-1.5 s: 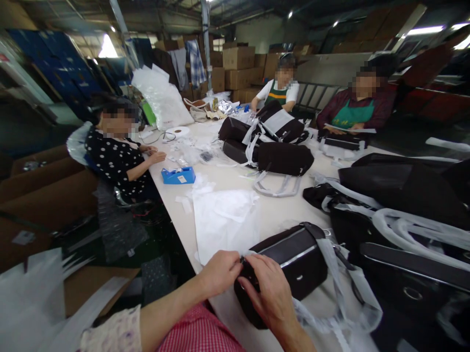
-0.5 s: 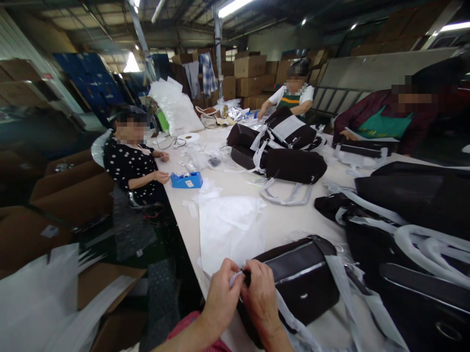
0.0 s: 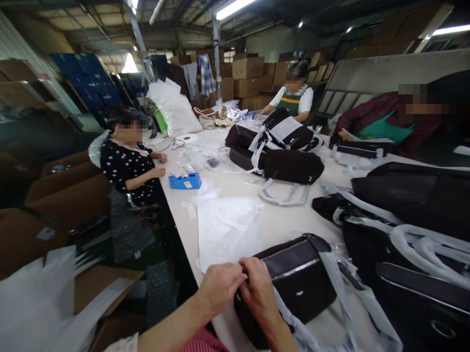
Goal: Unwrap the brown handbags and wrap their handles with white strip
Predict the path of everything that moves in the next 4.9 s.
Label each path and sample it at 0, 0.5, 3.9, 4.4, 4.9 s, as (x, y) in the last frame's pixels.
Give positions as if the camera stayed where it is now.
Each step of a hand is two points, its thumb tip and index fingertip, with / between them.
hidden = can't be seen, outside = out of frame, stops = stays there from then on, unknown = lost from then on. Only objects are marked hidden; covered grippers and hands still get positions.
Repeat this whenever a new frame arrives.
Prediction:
left hand: (242, 275)/(240, 285) (234, 275)/(238, 272) unknown

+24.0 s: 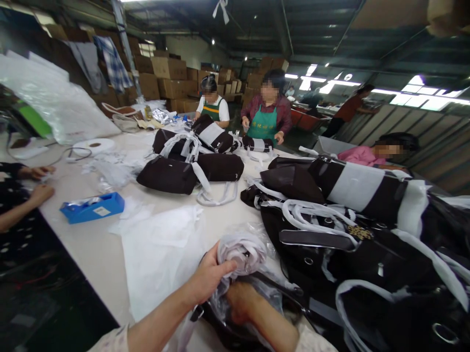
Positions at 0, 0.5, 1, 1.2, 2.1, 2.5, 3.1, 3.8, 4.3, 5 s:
clear air-cushion wrap: (246, 284) (260, 311) (262, 304) (262, 306) (249, 298) (249, 300) (248, 296) (246, 299) (248, 302) (238, 299)
coiled white-wrapped strap: (241, 256) (259, 288) (263, 285) (263, 289) (254, 294) (245, 290) hidden hidden hidden hidden
left hand: (236, 265)/(236, 245) (251, 300)/(256, 288) (247, 286)/(250, 280) (252, 288)/(253, 287) (235, 312)/(228, 298) (227, 301)/(228, 286) (229, 325)/(220, 315) (212, 319)/(217, 320) (219, 321)/(213, 325) (198, 305)/(207, 311)
right hand: (232, 319)/(222, 306) (269, 277)/(265, 285) (274, 276)/(278, 287) (276, 276)/(279, 288) (278, 308)/(267, 299) (261, 296)/(255, 296) (249, 294)/(240, 298) (227, 284)/(222, 281) (223, 305)/(215, 296) (266, 336)/(254, 284)

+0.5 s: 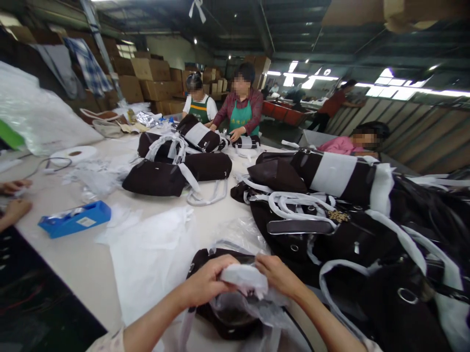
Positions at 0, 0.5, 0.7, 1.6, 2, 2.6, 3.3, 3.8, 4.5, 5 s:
dark brown handbag with white-wrapped handles: (231, 298) (234, 295) (234, 294) (233, 295) (233, 297) (234, 294) (232, 295) (231, 297) (223, 303) (225, 302)
clear air-cushion wrap: (250, 301) (251, 293) (251, 295) (239, 290) (240, 292) (239, 289) (236, 291) (238, 294) (228, 292) (229, 289)
coiled white-wrapped strap: (245, 279) (250, 276) (251, 279) (244, 286) (235, 283) hidden hidden hidden hidden hidden
left hand: (236, 291)/(242, 279) (236, 279)/(239, 272) (240, 280)/(242, 279) (225, 306)/(219, 292) (219, 296)/(219, 281) (221, 318)/(211, 310) (202, 315)/(207, 315) (209, 315)/(204, 320) (189, 303)/(198, 308) (191, 301)/(194, 301)
right hand: (257, 268)/(254, 276) (262, 266)/(266, 276) (263, 266)/(267, 277) (266, 296)/(257, 289) (250, 287)/(245, 287) (240, 286)/(232, 292) (218, 280)/(213, 277) (213, 300)/(206, 293) (256, 324)/(243, 276) (256, 282)/(251, 286)

